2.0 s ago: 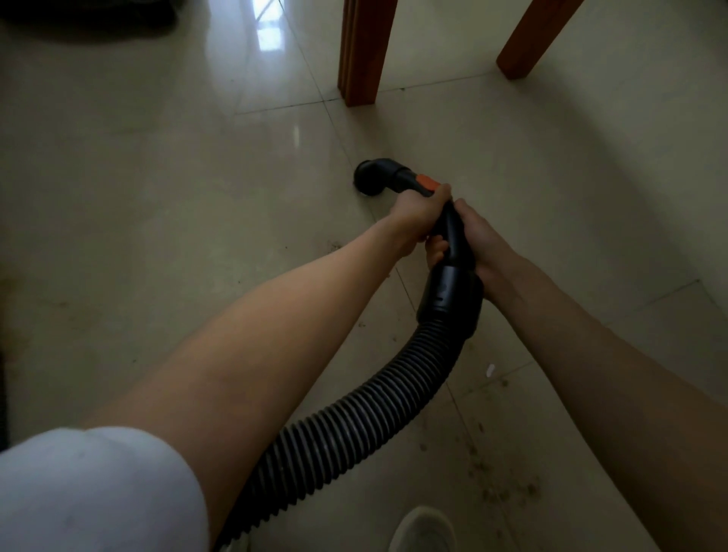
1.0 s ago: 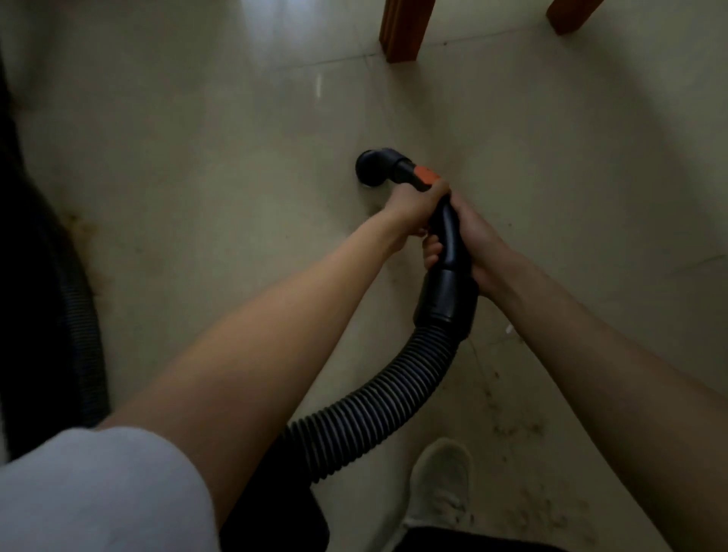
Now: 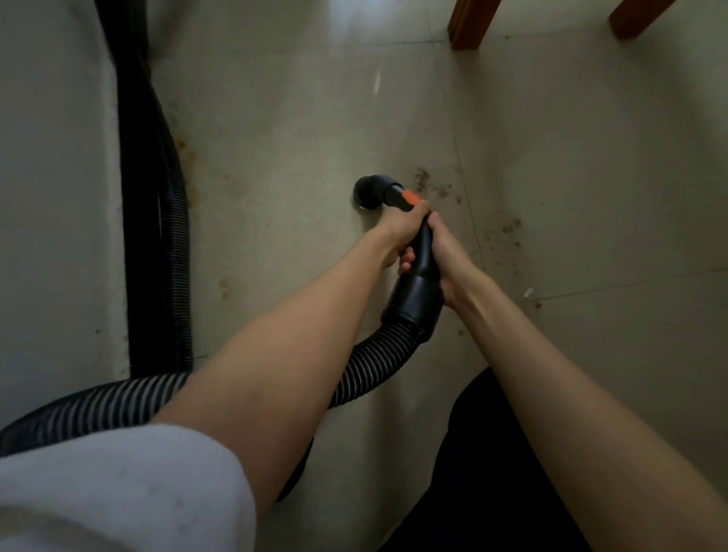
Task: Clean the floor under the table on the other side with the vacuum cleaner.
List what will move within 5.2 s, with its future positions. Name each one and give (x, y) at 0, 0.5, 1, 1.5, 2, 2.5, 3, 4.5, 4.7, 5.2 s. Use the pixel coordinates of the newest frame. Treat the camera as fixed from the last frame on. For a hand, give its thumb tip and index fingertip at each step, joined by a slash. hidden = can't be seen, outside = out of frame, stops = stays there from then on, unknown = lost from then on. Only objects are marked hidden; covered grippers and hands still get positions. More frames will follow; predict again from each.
black vacuum hose with handle and brush nozzle: (423, 254) (454, 269) (453, 254) (472, 251) (461, 231) (436, 231) (467, 267) (490, 232) (511, 242) (485, 232)
left hand: (425, 204)/(420, 225) (461, 222)/(457, 245) (461, 209)/(455, 234) (482, 206)/(475, 232) (467, 185)/(459, 208) (436, 187)/(431, 209) (464, 201)/(471, 225) (489, 175)/(500, 197) (513, 187)/(524, 207) (477, 178)/(476, 196)
right hand: (423, 207)/(391, 230) (464, 226)/(430, 249) (461, 210)/(427, 232) (483, 210)/(446, 225) (466, 188)/(434, 204) (438, 188)/(414, 221) (475, 226)/(442, 259) (501, 193)/(470, 219) (526, 205)/(494, 225) (482, 194)/(460, 221)

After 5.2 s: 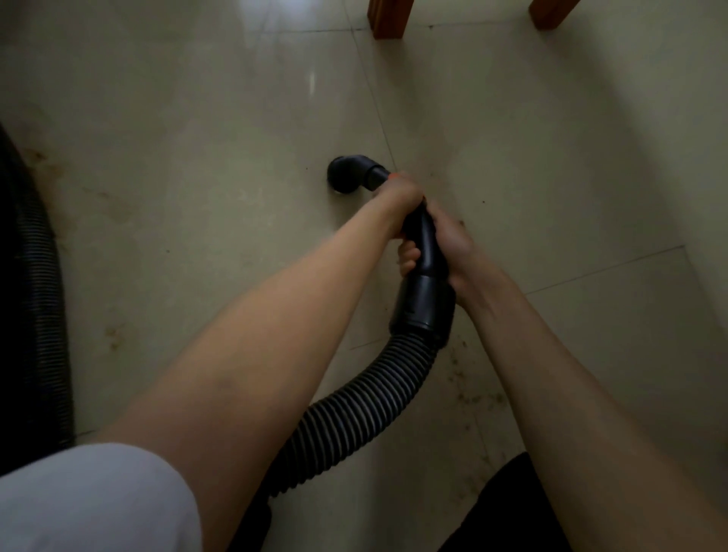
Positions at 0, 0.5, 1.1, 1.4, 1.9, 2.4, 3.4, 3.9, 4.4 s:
black vacuum hose with handle and brush nozzle: (425, 241) (373, 230) (454, 291) (470, 277) (476, 244) (459, 285) (437, 309) (434, 331) (481, 356)
left hand: (410, 179)/(413, 199) (366, 160)/(378, 183) (455, 219)/(468, 245) (477, 209)/(484, 234) (483, 180)/(487, 206) (454, 215)/(467, 242) (416, 240)/(425, 268) (423, 257)/(423, 281) (480, 287)/(479, 309)
right hand: (416, 198)/(394, 233) (377, 181)/(348, 223) (468, 245)/(434, 273) (488, 237)/(449, 261) (493, 203)/(454, 225) (466, 240)/(431, 270) (423, 267)/(390, 298) (437, 289)/(401, 328) (496, 317)/(455, 342)

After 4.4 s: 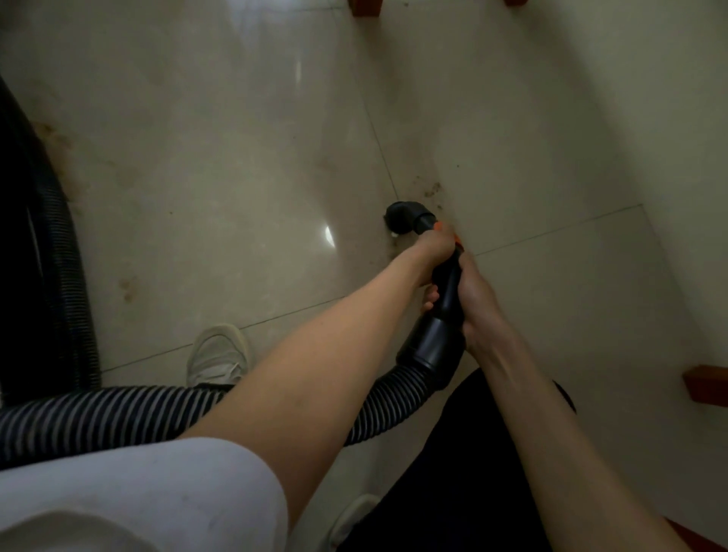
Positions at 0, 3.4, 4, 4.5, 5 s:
black vacuum hose with handle and brush nozzle: (448, 285) (482, 239) (495, 261) (524, 301) (498, 279)
right hand: (458, 247)/(423, 268) (490, 211)/(460, 219) (503, 225)/(473, 239) (533, 270)/(496, 279) (510, 249)/(478, 259)

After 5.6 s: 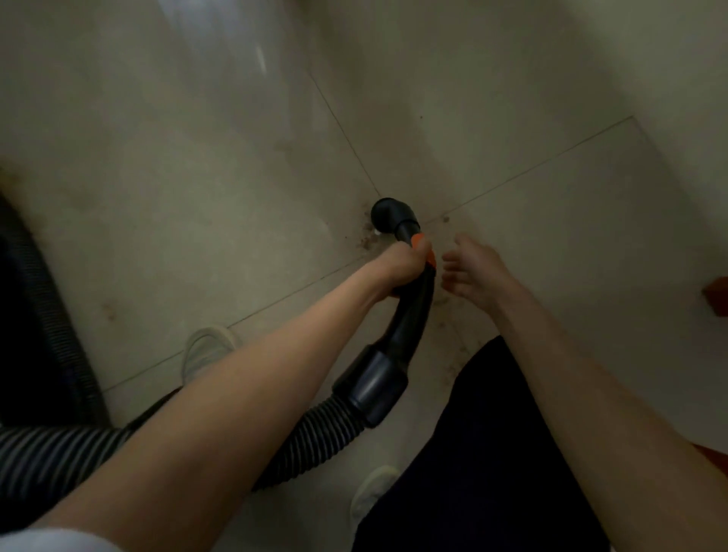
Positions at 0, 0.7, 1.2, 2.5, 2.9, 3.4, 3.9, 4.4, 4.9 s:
black vacuum hose with handle and brush nozzle: (414, 307) (426, 340) (413, 346) (391, 345) (398, 360) (412, 362) (423, 367) (407, 297) (420, 298)
left hand: (426, 237)/(423, 268) (426, 262)/(428, 287) (405, 270)/(416, 295) (373, 277)/(381, 299) (378, 289)/(387, 307) (392, 292)/(403, 314) (407, 303)/(414, 327) (397, 238)/(401, 262) (413, 239)/(416, 262)
right hand: (456, 236)/(437, 258) (393, 232)/(395, 254) (381, 236)/(382, 256) (346, 237)/(350, 265) (349, 251)/(355, 277) (366, 252)/(373, 279) (383, 260)/(387, 284) (373, 204)/(376, 228) (389, 205)/(394, 226)

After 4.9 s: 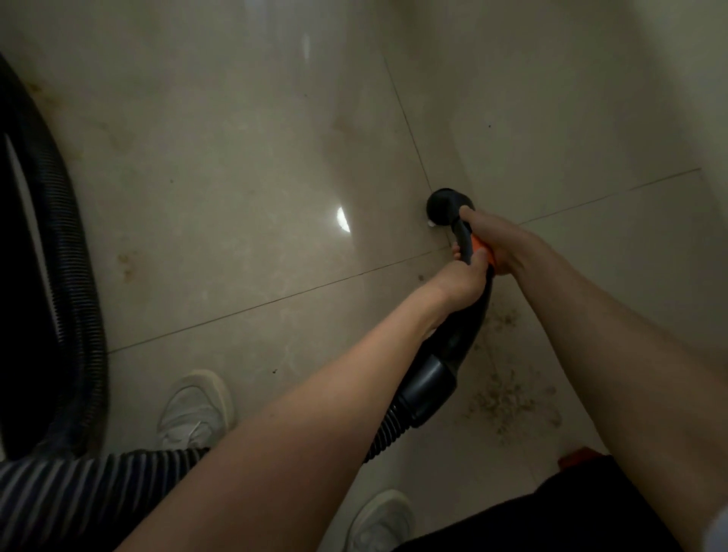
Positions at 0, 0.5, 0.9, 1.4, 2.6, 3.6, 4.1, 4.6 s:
black vacuum hose with handle and brush nozzle: (470, 313) (440, 341) (435, 426) (441, 417) (445, 491) (459, 409) (460, 366) (500, 345)
left hand: (483, 248)/(472, 274) (460, 272)/(464, 287) (464, 355)/(451, 352) (477, 360)/(456, 389) (485, 445)/(467, 462) (513, 365)/(488, 385) (511, 317)/(485, 344) (553, 299)/(526, 313)
right hand: (455, 208)/(450, 232) (429, 228)/(423, 255) (442, 300)/(427, 330) (461, 295)/(443, 319) (451, 364)/(439, 385) (482, 301)/(467, 326) (483, 256)/(465, 282) (521, 249)/(512, 266)

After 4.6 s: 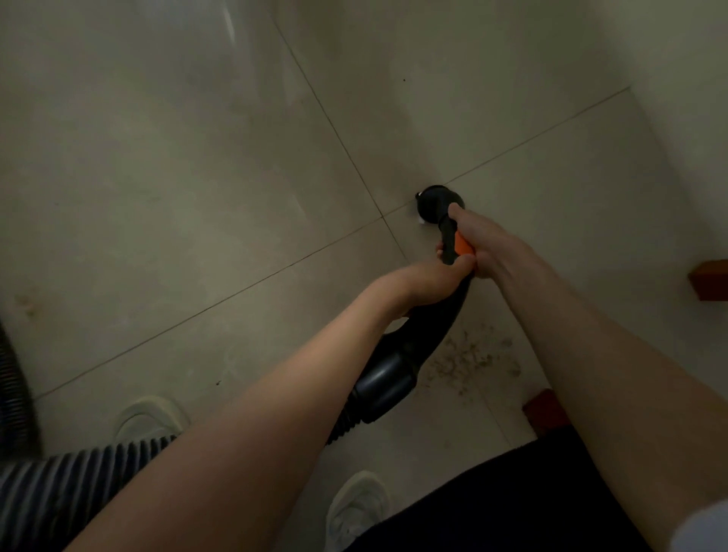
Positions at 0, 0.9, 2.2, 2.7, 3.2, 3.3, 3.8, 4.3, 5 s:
black vacuum hose with handle and brush nozzle: (437, 313) (435, 294) (488, 409) (561, 489) (537, 508) (536, 515) (507, 478) (545, 452) (552, 420)
left hand: (473, 258)/(456, 276) (472, 237)/(451, 257) (517, 377)/(502, 387) (585, 466)/(590, 464) (509, 496)/(508, 501) (449, 440)/(454, 449) (450, 343)/(456, 351) (517, 326)/(503, 332) (519, 308)/(503, 316)
right hand: (446, 209)/(441, 228) (443, 189)/(435, 217) (475, 261)/(473, 297) (500, 355)/(502, 365) (460, 413)/(471, 429) (461, 416)/(475, 434) (476, 404)/(466, 425) (549, 396)/(525, 419) (547, 363)/(529, 404)

